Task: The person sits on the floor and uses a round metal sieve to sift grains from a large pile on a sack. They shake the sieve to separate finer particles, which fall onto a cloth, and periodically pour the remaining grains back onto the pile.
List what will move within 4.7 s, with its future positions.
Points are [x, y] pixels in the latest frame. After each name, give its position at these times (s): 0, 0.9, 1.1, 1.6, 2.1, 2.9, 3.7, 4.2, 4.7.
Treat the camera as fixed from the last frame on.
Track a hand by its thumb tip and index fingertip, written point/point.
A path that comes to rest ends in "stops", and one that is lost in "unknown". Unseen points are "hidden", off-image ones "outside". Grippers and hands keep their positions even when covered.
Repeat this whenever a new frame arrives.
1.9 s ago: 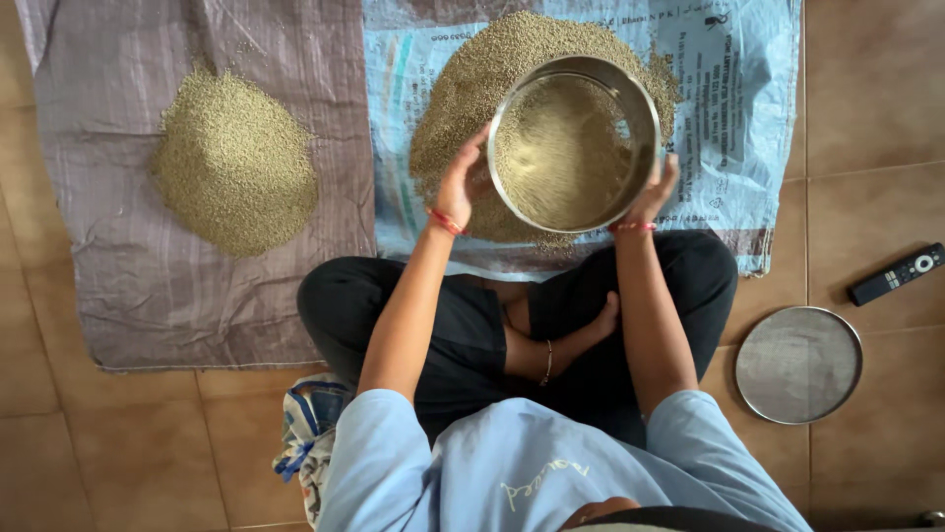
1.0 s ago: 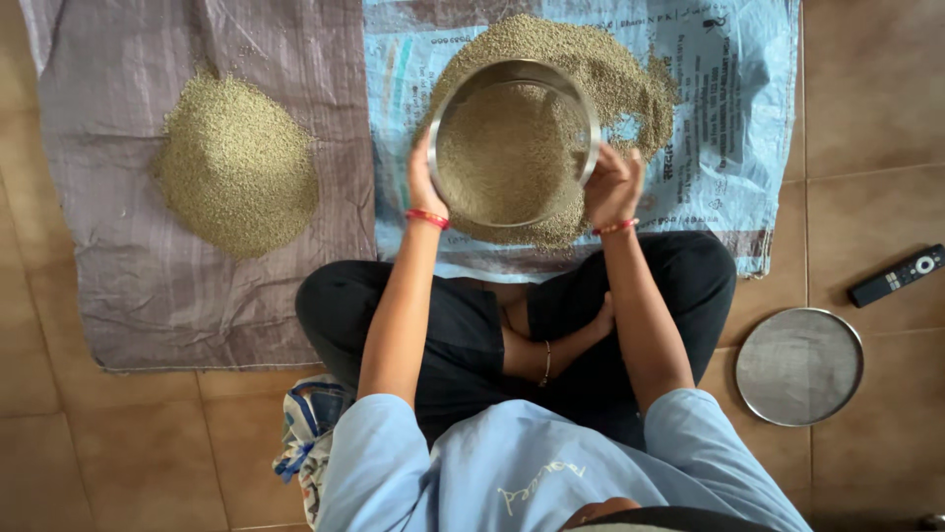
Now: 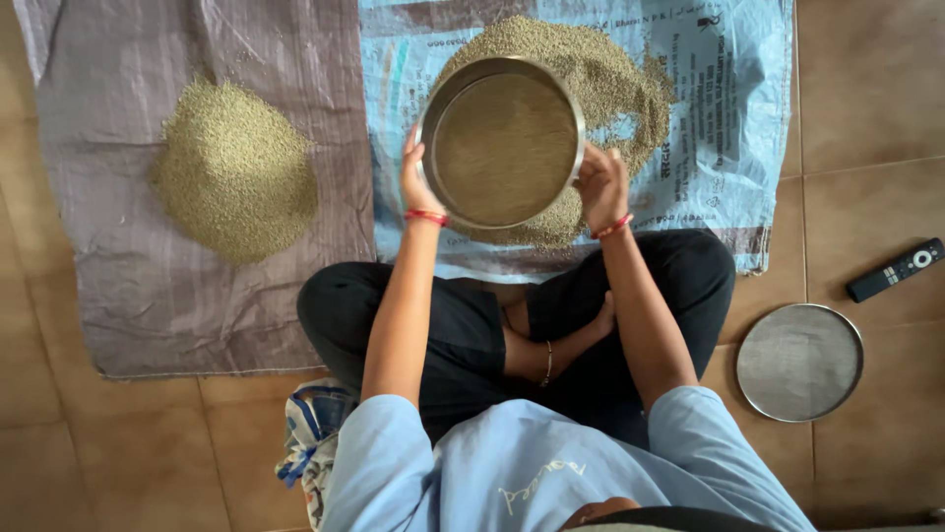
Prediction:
deep round metal sieve: [502, 143] [571, 148] [518, 139] [540, 140] [558, 143] [493, 139] [572, 137] [552, 126] [522, 126]
left hand: [415, 145]/[418, 119] [467, 156]/[487, 133] [421, 137]/[434, 121] [438, 144]/[457, 130] [455, 151]/[471, 129] [398, 138]/[417, 117] [472, 156]/[486, 129] [452, 145]/[465, 120] [420, 138]/[435, 118]
right hand: [615, 152]/[574, 140] [667, 160]/[625, 143] [634, 151]/[586, 146] [640, 149]/[607, 141] [653, 152]/[620, 132] [616, 153]/[568, 142] [679, 159]/[637, 137] [657, 153]/[624, 134] [647, 144]/[598, 134]

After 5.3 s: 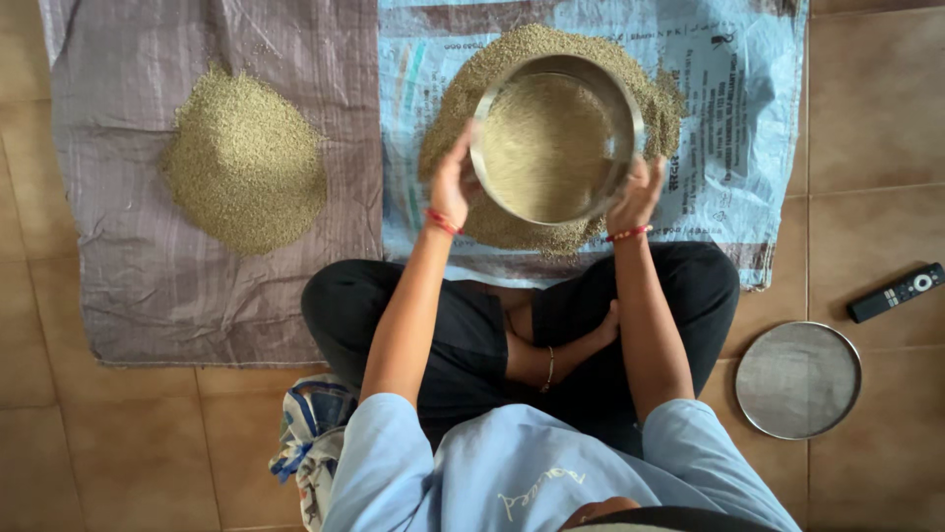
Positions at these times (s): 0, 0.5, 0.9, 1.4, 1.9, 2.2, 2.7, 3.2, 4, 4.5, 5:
deep round metal sieve: [555, 139] [530, 141] [574, 151] [567, 166] [573, 160] [576, 162] [577, 158] [570, 157] [562, 154] [551, 169] [551, 163]
purple-brown woven sack: [220, 167] [220, 167] [220, 167] [220, 167] [202, 185] [198, 188] [206, 181] [212, 171] stops
left hand: [455, 146]/[472, 130] [431, 138]/[447, 120] [487, 151]/[488, 144] [425, 141]/[398, 114] [350, 96]/[305, 89] [319, 103]/[282, 102] [389, 112]/[339, 88] [459, 155]/[463, 138] [433, 149]/[439, 138] [432, 147]/[445, 137] [432, 143]/[452, 135]
right hand: [663, 153]/[626, 143] [643, 163]/[604, 155] [630, 183]/[630, 147] [628, 188]/[627, 150] [632, 188]/[634, 155] [635, 190]/[637, 161] [633, 188]/[636, 156] [632, 177]/[626, 161] [616, 190]/[613, 178] stops

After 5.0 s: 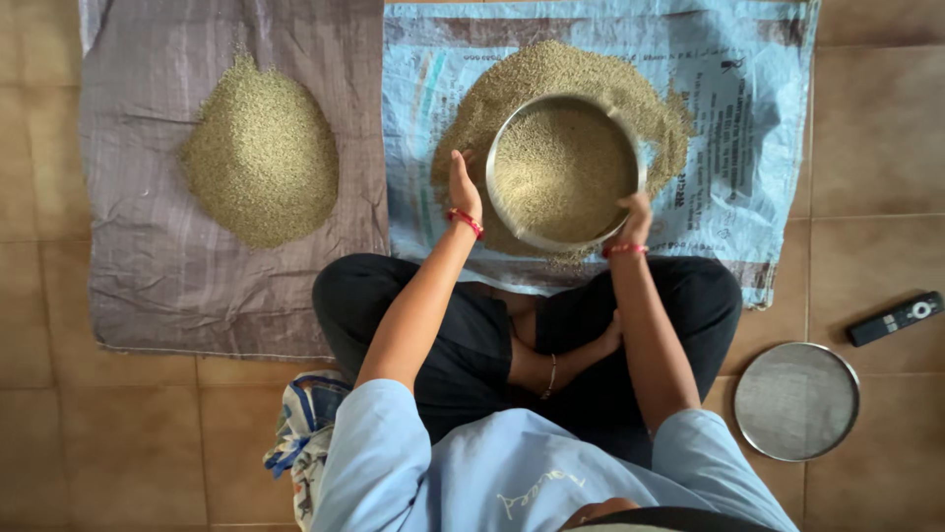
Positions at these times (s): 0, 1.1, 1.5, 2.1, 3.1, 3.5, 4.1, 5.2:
deep round metal sieve: [565, 173] [556, 189] [569, 188] [567, 181] [561, 187] [558, 184] [556, 185] [558, 196]
left hand: [451, 150]/[470, 143] [450, 153]/[471, 148] [453, 152]/[479, 148] [477, 153]/[477, 143] [473, 154]/[507, 158] [473, 154]/[506, 155] [473, 159]/[496, 157] [504, 169]/[498, 171]
right hand: [622, 201]/[624, 190] [622, 204]/[616, 195] [637, 202]/[631, 193] [632, 200]/[627, 197] [627, 204]/[621, 157] [620, 191]/[613, 167] [616, 193]/[614, 167] [574, 214]/[593, 179]

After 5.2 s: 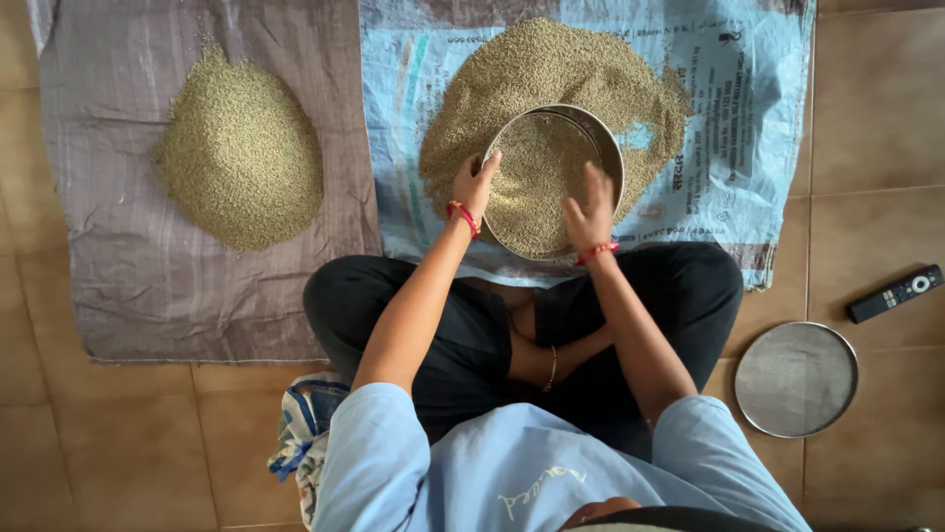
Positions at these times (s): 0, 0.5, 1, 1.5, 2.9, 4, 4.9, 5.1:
left hand: [496, 155]/[489, 156] [499, 158]/[494, 160] [498, 152]/[498, 166] [500, 152]/[500, 166] [505, 153]/[501, 163] [507, 151]/[499, 153] [513, 153]/[505, 155] [519, 155]/[508, 156]
right hand: [570, 201]/[589, 165] [529, 175]/[553, 136] [502, 205]/[487, 184] [530, 226]/[510, 209] [595, 173]/[603, 152] [517, 200]/[503, 181] [599, 180]/[602, 160] [592, 227]/[601, 210]

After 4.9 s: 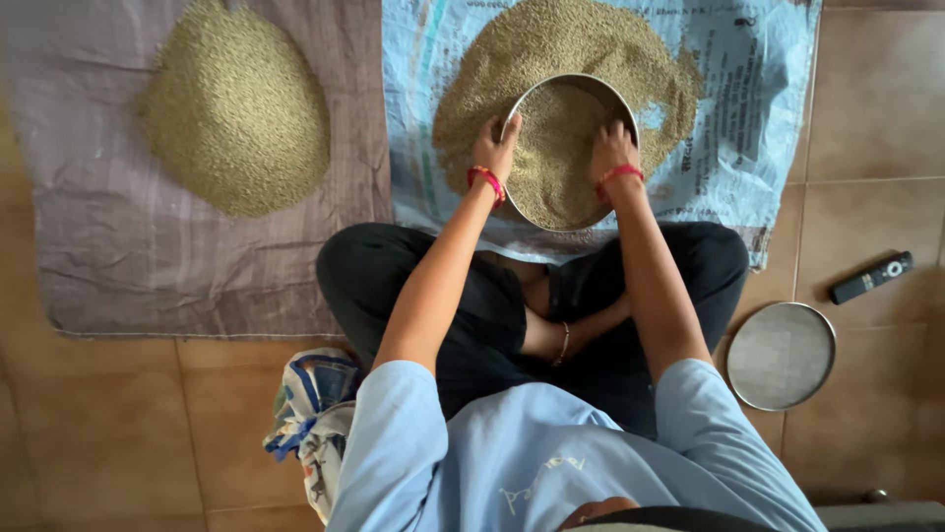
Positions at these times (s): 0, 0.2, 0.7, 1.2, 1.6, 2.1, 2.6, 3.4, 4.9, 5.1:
deep round metal sieve: [569, 154] [566, 165] [564, 168] [565, 169] stops
right hand: [599, 151]/[603, 130] [586, 199]/[594, 183] [522, 181]/[520, 175] [570, 163]/[563, 138] [554, 161]/[549, 141] [529, 164]/[519, 158] [570, 190]/[547, 160] [536, 156]/[522, 141] [518, 201]/[515, 196] [525, 179]/[525, 174]

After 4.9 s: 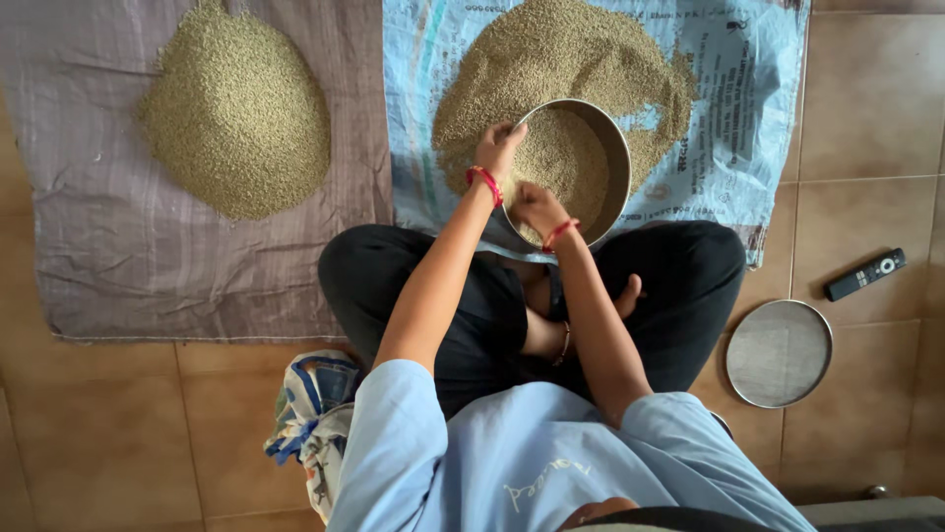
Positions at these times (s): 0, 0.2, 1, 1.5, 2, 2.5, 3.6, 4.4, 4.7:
deep round metal sieve: [563, 176] [566, 175] [567, 172] [568, 176] [568, 171] [566, 172] [565, 172] [572, 168] [578, 155]
left hand: [525, 124]/[514, 122] [517, 115]/[511, 124] [503, 110]/[508, 119] [506, 113]/[512, 115] [530, 123]/[519, 120] [527, 122]/[518, 119] [525, 121]/[515, 121] [526, 122]/[517, 117] [515, 115]/[509, 114]
right hand: [515, 202]/[512, 197] [522, 180]/[522, 176] [531, 196]/[507, 181] [550, 229]/[527, 219] [586, 157]/[580, 121] [555, 209]/[549, 187] [538, 219]/[511, 208] [623, 152]/[620, 126] [667, 168]/[661, 150]

